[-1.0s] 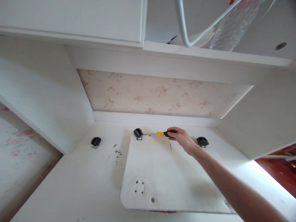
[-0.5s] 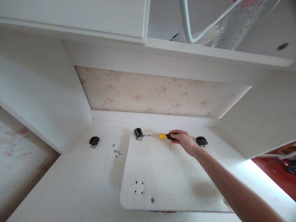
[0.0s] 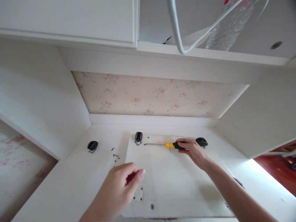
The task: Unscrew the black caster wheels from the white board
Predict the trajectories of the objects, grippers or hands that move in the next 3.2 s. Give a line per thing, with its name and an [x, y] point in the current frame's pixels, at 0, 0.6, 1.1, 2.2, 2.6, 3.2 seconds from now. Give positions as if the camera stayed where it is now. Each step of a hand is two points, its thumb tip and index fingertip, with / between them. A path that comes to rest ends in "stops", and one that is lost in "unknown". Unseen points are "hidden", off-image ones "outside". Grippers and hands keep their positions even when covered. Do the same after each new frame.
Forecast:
yellow and black screwdriver: [170, 146] [180, 164] [178, 168] stops
small dark screw: [145, 144] [152, 152] [148, 155] hidden hidden hidden
left hand: [136, 172]/[132, 184] [147, 156]/[148, 154] [148, 157]/[149, 159] [124, 155]/[126, 155] [139, 144]/[138, 145] [140, 140]/[141, 141]
right hand: [178, 142]/[176, 142] [193, 166]/[188, 163] [193, 170]/[186, 167] [194, 175]/[191, 167] [196, 175]/[190, 168] [195, 175]/[189, 169]

